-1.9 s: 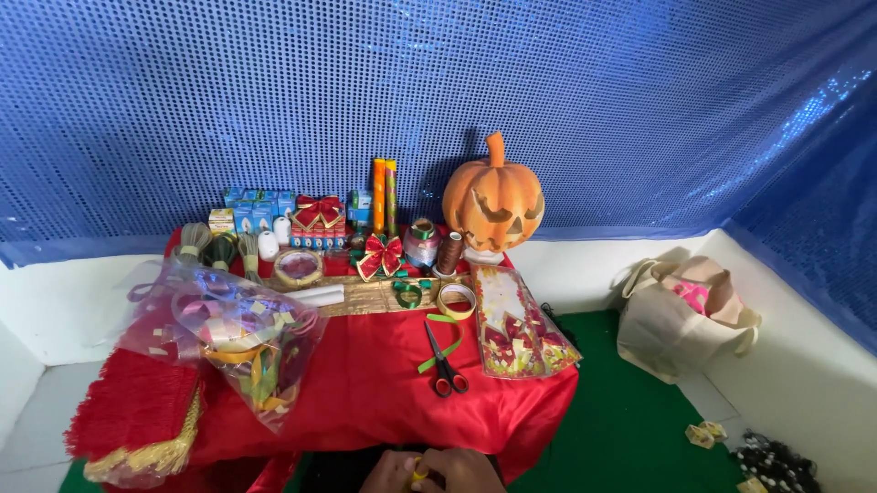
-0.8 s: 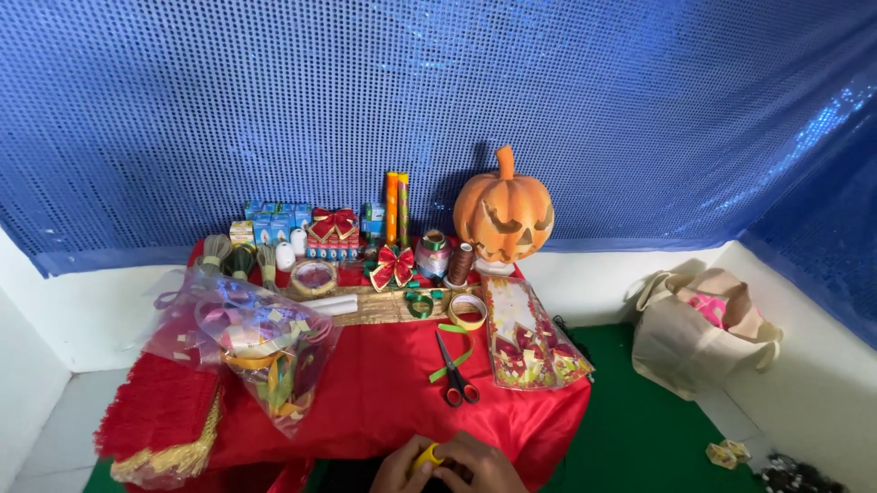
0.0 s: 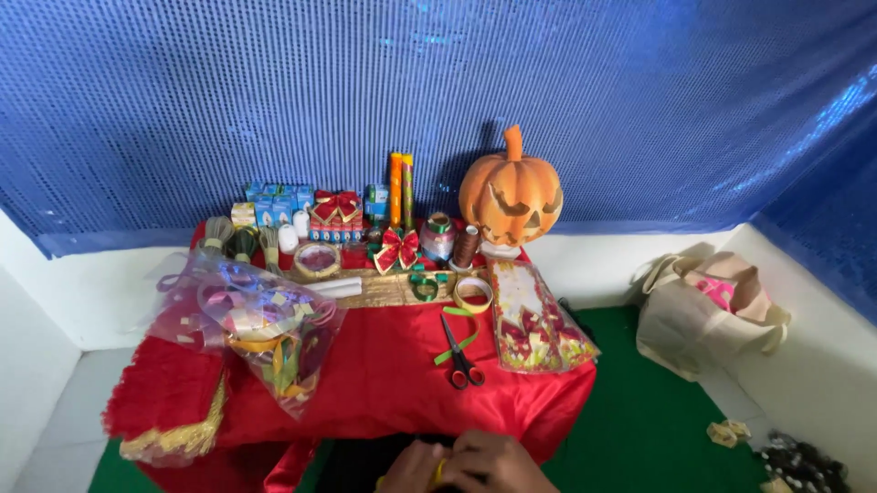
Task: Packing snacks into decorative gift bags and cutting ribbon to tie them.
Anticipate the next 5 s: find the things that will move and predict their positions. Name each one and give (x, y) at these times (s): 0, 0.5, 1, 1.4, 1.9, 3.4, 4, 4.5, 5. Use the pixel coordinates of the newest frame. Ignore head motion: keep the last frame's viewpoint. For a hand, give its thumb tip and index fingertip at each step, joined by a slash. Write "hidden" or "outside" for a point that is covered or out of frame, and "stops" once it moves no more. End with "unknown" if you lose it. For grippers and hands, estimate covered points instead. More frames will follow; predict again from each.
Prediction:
yellow paper roll: (438, 474) (432, 448) (434, 453) (430, 448) (417, 417) (415, 399) (426, 399) (446, 390) (446, 396)
left hand: (437, 452)/(452, 464) (432, 436)/(440, 435) (429, 424)/(444, 458) (424, 424)/(436, 455) (396, 364)/(423, 400) (341, 341)/(371, 371) (357, 339)/(410, 347) (451, 395)/(462, 383) (454, 394)/(463, 393)
right hand: (451, 478)/(449, 475) (453, 453)/(446, 441) (449, 468)/(439, 451) (439, 472)/(435, 451) (474, 419)/(472, 385) (454, 438)/(461, 436) (451, 448)/(459, 440) (460, 444)/(464, 430) (453, 451)/(458, 435)

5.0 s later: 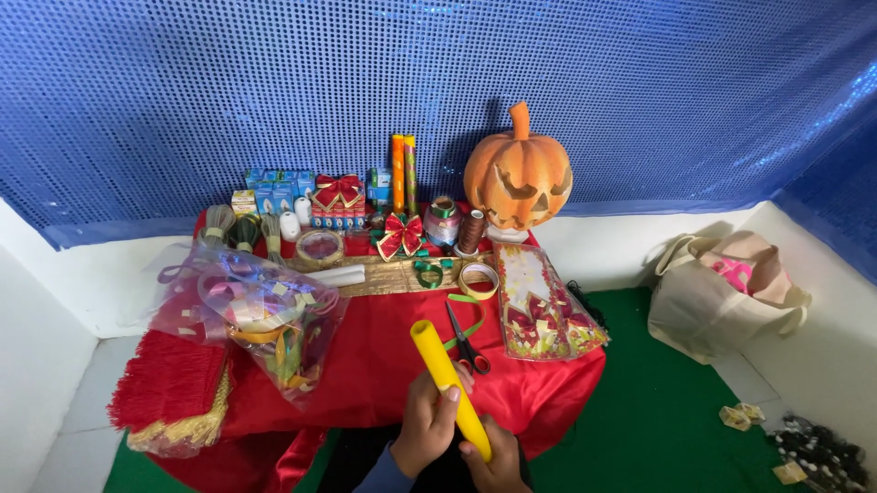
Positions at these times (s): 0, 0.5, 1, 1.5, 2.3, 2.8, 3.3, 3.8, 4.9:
yellow paper roll: (452, 390) (454, 392) (440, 394) (459, 396) (465, 418) (470, 406) (471, 412) (447, 337) (453, 325)
left hand: (459, 389)/(468, 387) (456, 388)/(469, 393) (396, 364)/(406, 328) (427, 391)/(414, 370) (433, 437)/(404, 440) (395, 420)/(382, 399) (394, 419)/(386, 407) (391, 387)/(377, 360) (440, 311)/(457, 318)
right hand: (461, 445)/(465, 429) (463, 449)/(461, 438) (457, 444)/(453, 438) (476, 423)/(488, 406) (514, 425)/(510, 404) (528, 419)/(529, 395) (522, 427)/(530, 405) (453, 329)/(460, 312) (455, 276)/(437, 291)

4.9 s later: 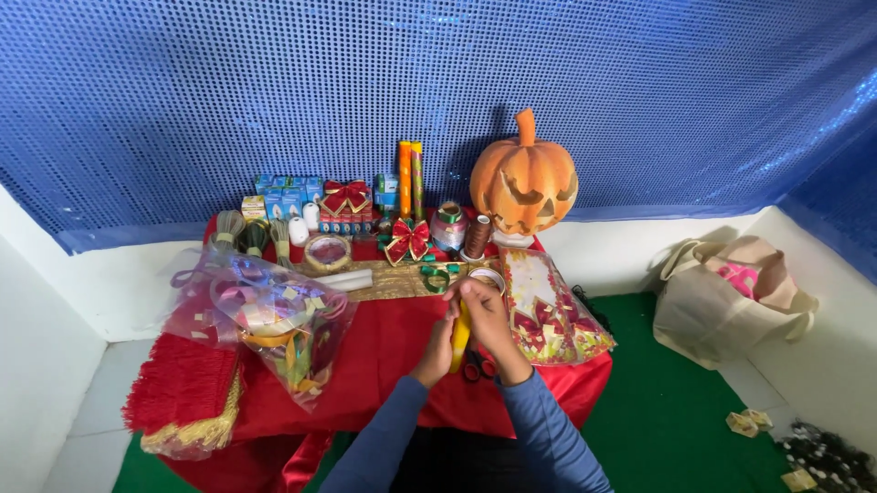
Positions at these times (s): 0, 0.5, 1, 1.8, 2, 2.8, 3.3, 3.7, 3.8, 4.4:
clear plastic bag of ribbons: (273, 315) (273, 315) (273, 315) (273, 315) (273, 315) (273, 315) (273, 315) (290, 308) (297, 313) (295, 240)
left hand: (446, 319)/(463, 326) (456, 323)/(471, 325) (467, 337)/(466, 322) (457, 330)/(464, 343) (457, 328)/(466, 340) (456, 323)/(461, 335) (196, 254)/(164, 250) (190, 259)/(175, 269) (224, 252)/(204, 264) (275, 155)/(279, 155)
right hand: (463, 284)/(445, 299) (481, 277)/(473, 312) (482, 283)/(480, 319) (469, 279)/(466, 314) (472, 281)/(469, 313) (466, 272)/(464, 306) stops

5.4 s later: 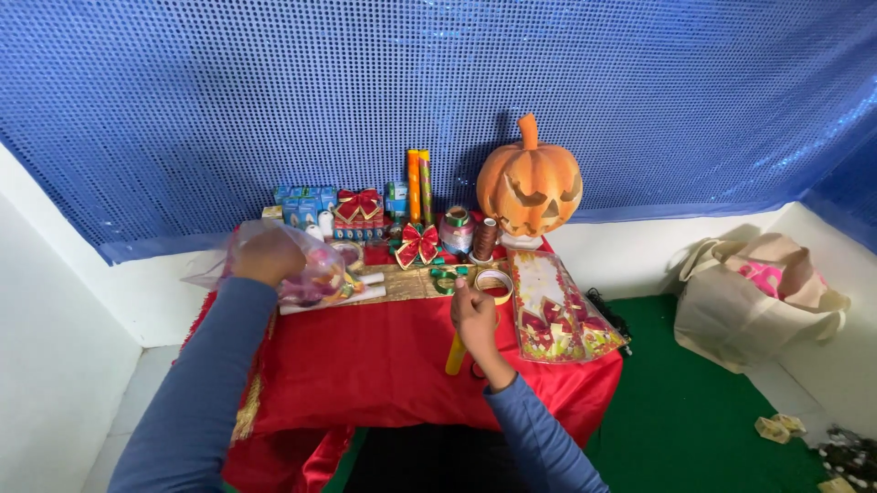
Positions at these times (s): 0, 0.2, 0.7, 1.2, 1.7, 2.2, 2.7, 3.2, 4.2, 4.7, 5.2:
yellow paper roll: (459, 341) (457, 341) (459, 340) (460, 340) (459, 342) (458, 343) (444, 357) (424, 347) (447, 333) (449, 323) (511, 310)
clear plastic bag of ribbons: (285, 266) (287, 280) (288, 287) (285, 293) (300, 306) (317, 313) (353, 320) (361, 316) (355, 326) stops
golden yellow ribbon: hidden hidden hidden hidden hidden hidden hidden hidden (361, 266) (415, 277) (458, 276)
left hand: (287, 262)/(273, 257) (297, 272)/(291, 267) (296, 279)/(268, 266) (323, 285)/(316, 281) (314, 288)/(303, 297) (331, 301)/(329, 295) (376, 309)/(399, 300) (365, 285)/(361, 291) (361, 241)/(365, 236) (389, 311)/(408, 267) (351, 314)/(351, 286)
right hand: (462, 281)/(461, 314) (460, 281)/(459, 314) (461, 281)/(460, 314) (462, 281)/(461, 313) (462, 282)/(462, 315) (452, 287)/(457, 319) (376, 343)/(383, 318) (392, 308)/(396, 266) (418, 285)/(421, 264) (416, 281)/(413, 273) (535, 254)/(529, 249)

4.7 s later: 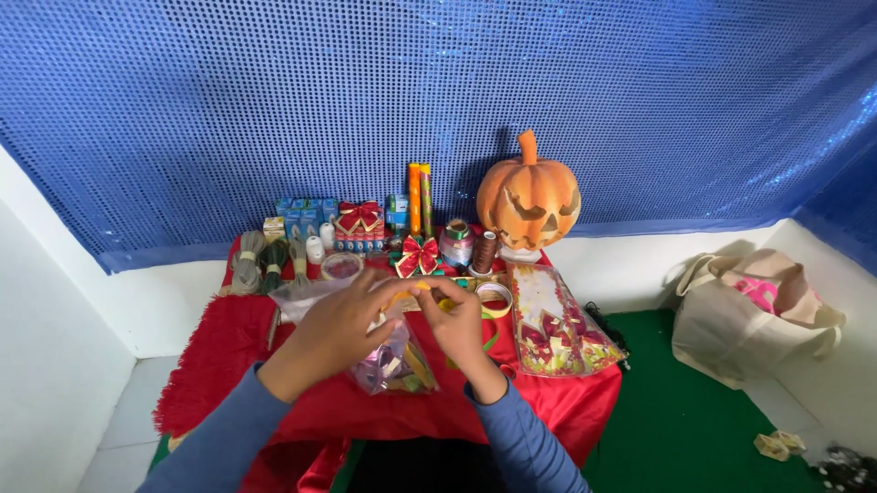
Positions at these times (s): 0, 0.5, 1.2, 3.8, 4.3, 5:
yellow paper roll: (449, 336) (511, 324) (561, 345) hidden hidden (377, 446)
clear plastic bag of ribbons: (364, 340) (364, 340) (313, 337) stops
golden yellow ribbon: (417, 290) (459, 290) (659, 324) (504, 432) (489, 433) (462, 447)
left hand: (391, 323)/(410, 280) (352, 326)/(353, 298) (243, 319)/(259, 292) unknown
right hand: (417, 294)/(415, 286) (535, 269)/(529, 264) (628, 283)/(615, 283) (552, 382)/(533, 368) (580, 371)/(561, 360) (526, 408)/(532, 371)

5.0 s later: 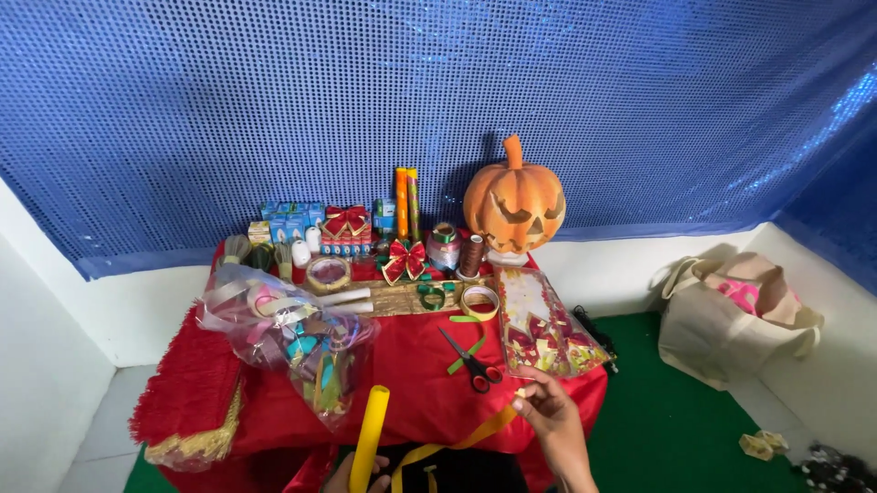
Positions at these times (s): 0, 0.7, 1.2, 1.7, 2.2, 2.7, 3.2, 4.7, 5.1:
yellow paper roll: (367, 446) (416, 456) (415, 454) (412, 457) (411, 457) (405, 454) (410, 439) (432, 444) (440, 450)
golden yellow ribbon: (452, 445) (440, 477) (434, 486) (432, 492) outside outside (430, 492) outside outside
left hand: (389, 480)/(378, 461) outside/(432, 476) outside/(425, 481) (428, 492)/(425, 485) (425, 489)/(423, 484) (420, 483)/(419, 487) (427, 474)/(427, 476) (445, 472)/(442, 456) (445, 473)/(439, 463)
right hand: (515, 404)/(520, 368) (443, 482)/(445, 463) (437, 484)/(438, 467) (436, 487)/(435, 473) (432, 487)/(438, 482) (430, 489)/(433, 482) (441, 476)/(441, 469) (452, 464)/(450, 451) (451, 461)/(454, 450)

